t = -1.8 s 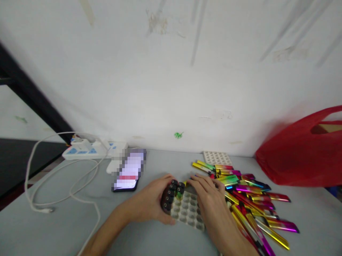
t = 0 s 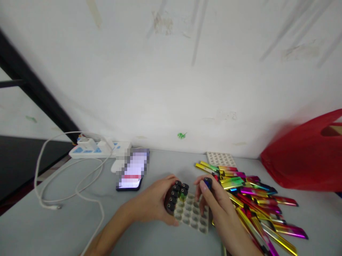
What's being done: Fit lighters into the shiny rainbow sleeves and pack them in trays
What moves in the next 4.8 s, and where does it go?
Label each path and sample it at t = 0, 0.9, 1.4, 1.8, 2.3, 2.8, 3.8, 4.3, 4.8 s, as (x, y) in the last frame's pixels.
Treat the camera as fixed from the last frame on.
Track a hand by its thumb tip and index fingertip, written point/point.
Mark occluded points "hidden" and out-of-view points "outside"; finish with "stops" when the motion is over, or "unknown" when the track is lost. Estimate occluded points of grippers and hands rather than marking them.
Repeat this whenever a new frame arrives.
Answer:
blue and gold lighter: (206, 186) (209, 194) (207, 196) (207, 196) (205, 196) (205, 197) (193, 199) (186, 203) (186, 199)
right hand: (200, 183)/(196, 187) (206, 181)/(210, 203) (204, 182)/(206, 205) (203, 186)/(206, 206) (204, 182)/(200, 203) (203, 183)/(202, 207) (189, 200)/(184, 195) (189, 206)/(185, 196) (190, 203)/(187, 200)

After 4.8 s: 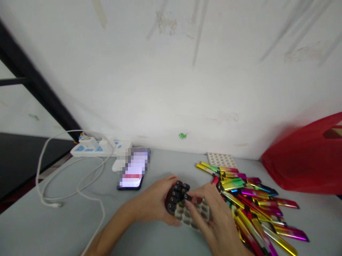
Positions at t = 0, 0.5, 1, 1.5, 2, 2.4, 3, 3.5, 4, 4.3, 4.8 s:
red and gold lighter: (215, 181) (215, 181) (208, 182) (202, 183) (197, 183) (199, 191) (197, 190) (203, 189) (210, 191) (209, 193) (207, 199)
right hand: (191, 203)/(188, 200) (191, 205)/(189, 204) (204, 192)/(201, 189) (201, 192)/(197, 188) (200, 190)/(193, 189) (198, 194)/(191, 188) (199, 192)/(191, 187) (202, 184)/(196, 186) (214, 177)/(208, 201) (210, 180)/(209, 206) (204, 187)/(208, 213)

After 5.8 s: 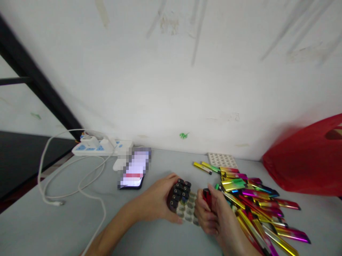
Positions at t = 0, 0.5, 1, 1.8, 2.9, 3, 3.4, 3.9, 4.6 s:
red and gold lighter: (207, 198) (207, 201) (204, 198) (185, 212) (182, 210) stops
gold lighter: (203, 167) (203, 167) (203, 167) (203, 167) (201, 167) (200, 168) (197, 175) (199, 177) (199, 183)
left hand: (183, 225)/(185, 193) (182, 225)/(184, 193) (182, 225)/(185, 194) (185, 226)/(185, 197) (182, 225)/(184, 194) (182, 226)/(184, 195) (182, 227)/(184, 195) (181, 228)/(188, 184) (181, 228)/(190, 184)
right hand: (206, 184)/(205, 209) (205, 189)/(205, 211) (201, 187)/(195, 198) (185, 216)/(179, 210) (205, 187)/(203, 172) (205, 186)/(201, 174) (208, 187)/(198, 183) (207, 188)/(197, 186) (205, 185)/(199, 179)

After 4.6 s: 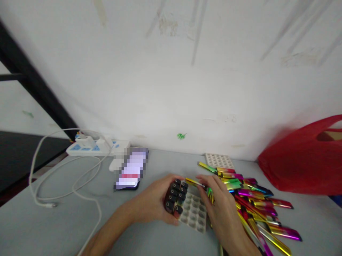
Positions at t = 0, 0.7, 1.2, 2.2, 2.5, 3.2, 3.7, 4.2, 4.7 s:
gold lighter: (196, 183) (211, 195) (216, 191) (214, 191) (211, 193) (212, 191) (211, 193) (212, 193) (196, 204)
left hand: (178, 229)/(187, 184) (180, 230)/(186, 184) (180, 227)/(186, 178) stops
right hand: (202, 185)/(196, 179) (208, 177)/(204, 170) (212, 175)/(202, 172) (213, 178)/(215, 206) (209, 181)/(211, 207) (209, 179)/(210, 204) (209, 180)/(208, 205) (210, 182)/(211, 207) (193, 202)/(184, 200)

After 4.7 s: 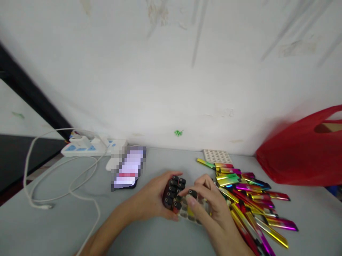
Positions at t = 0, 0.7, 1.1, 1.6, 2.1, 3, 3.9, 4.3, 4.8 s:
gold lighter: (191, 201) (183, 202) (179, 200) (177, 199) (180, 185) stops
green and gold lighter: (210, 183) (210, 183) (210, 183) (210, 183) hidden hidden (209, 186) (209, 190) (206, 194)
right hand: (190, 198)/(181, 197) (181, 207)/(179, 199) (183, 205)/(177, 199) (187, 205)/(179, 197) (195, 191)/(188, 189) (204, 183)/(198, 180) (206, 182)/(210, 183) (207, 186)/(211, 185) (203, 188)/(208, 189)

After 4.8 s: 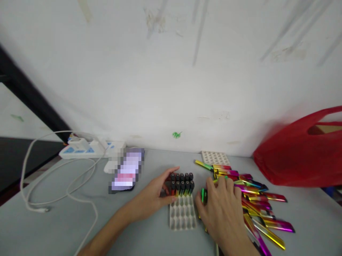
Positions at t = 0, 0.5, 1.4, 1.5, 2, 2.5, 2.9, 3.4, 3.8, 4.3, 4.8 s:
green and gold lighter: (204, 196) (203, 199) (202, 189) (204, 185) (206, 186) (209, 185) (204, 189) (208, 189) stops
left hand: (178, 200)/(180, 169) (178, 200)/(182, 171) (177, 201)/(182, 172) (177, 201)/(182, 172) (179, 200)/(183, 173) stops
right hand: (201, 190)/(207, 191) (197, 190)/(204, 194) (197, 185)/(201, 191) (198, 181)/(201, 187) (206, 173)/(202, 192) (210, 174)/(207, 192) (207, 173)/(200, 187) (206, 176)/(206, 195) (207, 178)/(211, 200) stops

